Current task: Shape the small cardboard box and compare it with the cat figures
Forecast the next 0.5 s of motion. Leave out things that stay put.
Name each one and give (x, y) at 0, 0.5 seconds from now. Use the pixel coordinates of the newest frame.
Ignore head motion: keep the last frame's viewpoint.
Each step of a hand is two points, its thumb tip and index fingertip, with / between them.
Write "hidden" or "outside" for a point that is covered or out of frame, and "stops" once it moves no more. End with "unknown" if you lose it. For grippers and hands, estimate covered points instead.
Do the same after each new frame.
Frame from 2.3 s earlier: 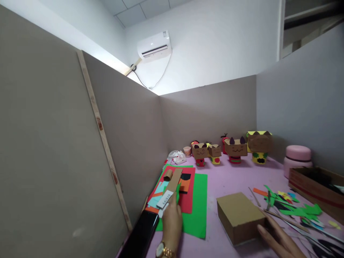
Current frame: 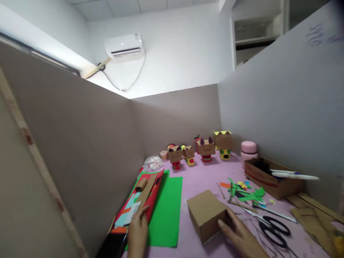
left hand: (144, 213)/(147, 208) (171, 249)/(172, 221)
right hand: (219, 219)/(215, 203) (222, 224)/(221, 210)

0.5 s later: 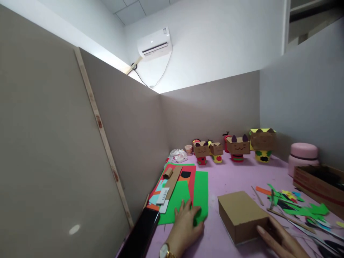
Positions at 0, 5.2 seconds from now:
large green paper sheet: (197, 195) (184, 181)
left hand: (200, 230)/(200, 208) (182, 192)/(183, 197)
right hand: (260, 225)/(257, 211) (182, 191)/(183, 193)

